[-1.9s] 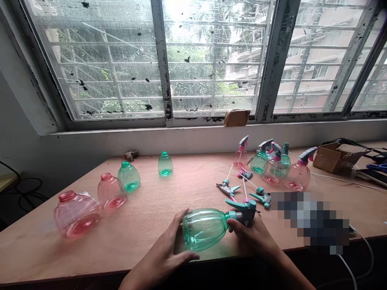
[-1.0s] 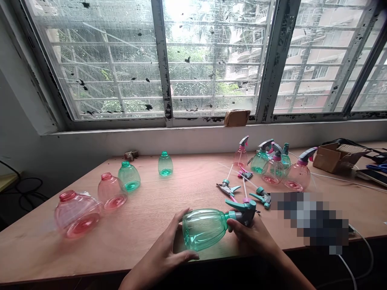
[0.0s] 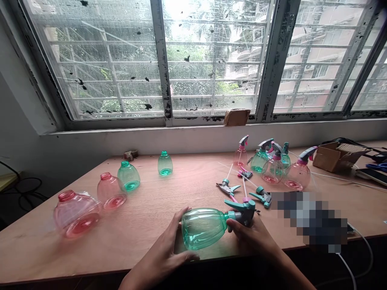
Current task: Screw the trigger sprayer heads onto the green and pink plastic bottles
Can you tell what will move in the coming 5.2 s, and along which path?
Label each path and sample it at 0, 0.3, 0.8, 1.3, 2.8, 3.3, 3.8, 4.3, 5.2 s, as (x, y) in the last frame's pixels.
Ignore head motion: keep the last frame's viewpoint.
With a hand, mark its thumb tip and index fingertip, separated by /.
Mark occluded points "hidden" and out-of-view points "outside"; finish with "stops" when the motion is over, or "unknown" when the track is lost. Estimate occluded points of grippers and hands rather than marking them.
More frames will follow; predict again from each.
left hand: (194, 255)/(189, 208) (190, 240)/(188, 209) (195, 253)/(189, 208) (192, 242)/(188, 208) (194, 245)/(187, 206) (192, 242)/(186, 206) (185, 227)/(186, 206) (191, 239)/(187, 207) (189, 236)/(186, 208)

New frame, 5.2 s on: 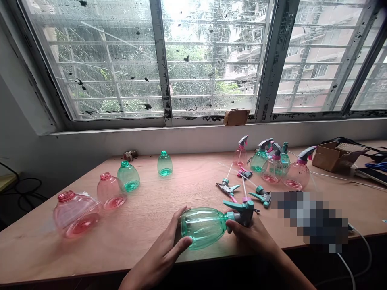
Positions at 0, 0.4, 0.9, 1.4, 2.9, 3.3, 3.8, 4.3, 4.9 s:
left hand: (189, 236)/(186, 208) (194, 251)/(187, 207) (193, 241)/(186, 207) (193, 243)/(187, 207) (193, 242)/(188, 207) (194, 246)/(188, 208) (193, 244)/(188, 207) (191, 240)/(187, 207) (192, 239)/(188, 207)

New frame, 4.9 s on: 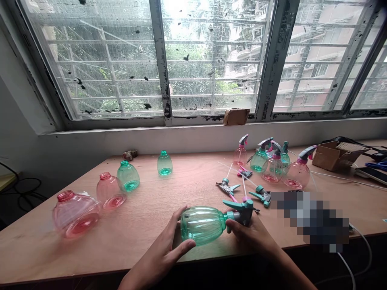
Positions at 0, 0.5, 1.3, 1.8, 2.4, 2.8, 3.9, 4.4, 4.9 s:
left hand: (192, 238)/(188, 207) (192, 239)/(188, 207) (193, 244)/(186, 205) (192, 238)/(188, 206) (187, 231)/(187, 206) (194, 248)/(187, 206) (192, 241)/(186, 206) (190, 240)/(186, 206) (188, 234)/(186, 206)

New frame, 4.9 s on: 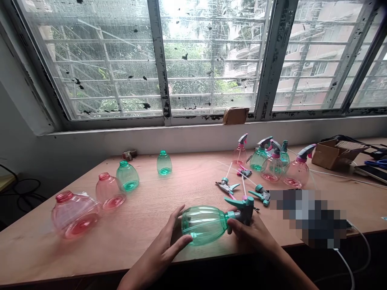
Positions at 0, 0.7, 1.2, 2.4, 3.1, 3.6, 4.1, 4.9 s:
green spray bottle with teal and grey trigger head: (205, 225) (205, 229) (203, 227) (205, 225) (216, 231) (214, 195) (231, 152) (223, 158)
left hand: (187, 233)/(185, 206) (193, 249)/(189, 211) (189, 237)/(187, 207) (199, 252)/(191, 213) (201, 253)/(202, 217) (199, 247)/(204, 228) (198, 249)/(203, 231) (198, 250)/(204, 233)
right hand: (226, 220)/(226, 218) (226, 219)/(229, 222) (225, 222)/(223, 215) (227, 211)/(228, 209) (222, 249)/(216, 211) (229, 203)/(229, 196) (238, 144)/(241, 144) (225, 156)/(228, 152)

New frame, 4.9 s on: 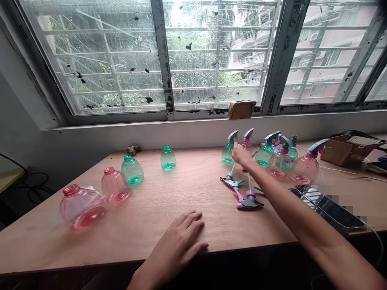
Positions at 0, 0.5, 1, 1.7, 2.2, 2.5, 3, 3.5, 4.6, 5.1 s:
pink plastic bottle: (83, 207) (83, 207) (108, 213) (186, 215) (201, 215) (204, 219) (203, 220) (211, 219) (214, 221) (216, 224)
pink and grey trigger sprayer head: (249, 203) (249, 203) (249, 203) (248, 219) (254, 215) (279, 193) (281, 198) (252, 203) (259, 208) (262, 207)
left hand: (204, 244)/(210, 228) (129, 195)/(116, 183) (117, 209)/(110, 198) (192, 231)/(180, 197) (196, 231)/(193, 199) (199, 238)/(196, 201) (198, 239)/(193, 200) (204, 242)/(199, 204) (208, 247)/(199, 200) (210, 252)/(202, 203)
right hand: (230, 151)/(232, 147) (240, 186)/(238, 174) (251, 211)/(243, 197) (239, 223)/(242, 212) (248, 212)/(248, 200) (286, 190)/(271, 191) (274, 196)/(261, 195) (238, 207)/(237, 203) (238, 211)/(245, 223) (240, 210)/(247, 222)

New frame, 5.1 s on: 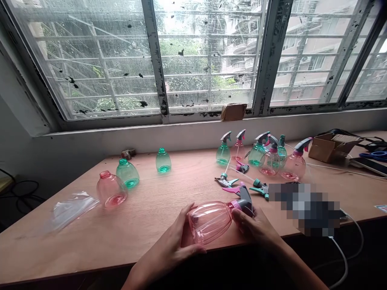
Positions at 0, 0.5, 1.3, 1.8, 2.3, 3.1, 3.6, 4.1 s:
left hand: (203, 250)/(195, 203) (199, 232)/(195, 203) (202, 253)/(195, 205) (201, 247)/(195, 203) (198, 238)/(193, 205) (201, 243)/(190, 198) (200, 241)/(191, 199) (196, 232)/(192, 202)
right hand: (231, 207)/(238, 219) (232, 208)/(236, 217) (232, 209)/(232, 211) (232, 209)/(232, 211) (233, 207)/(235, 217) (233, 209)/(236, 218) (234, 208)/(236, 217) (233, 210)/(232, 214)

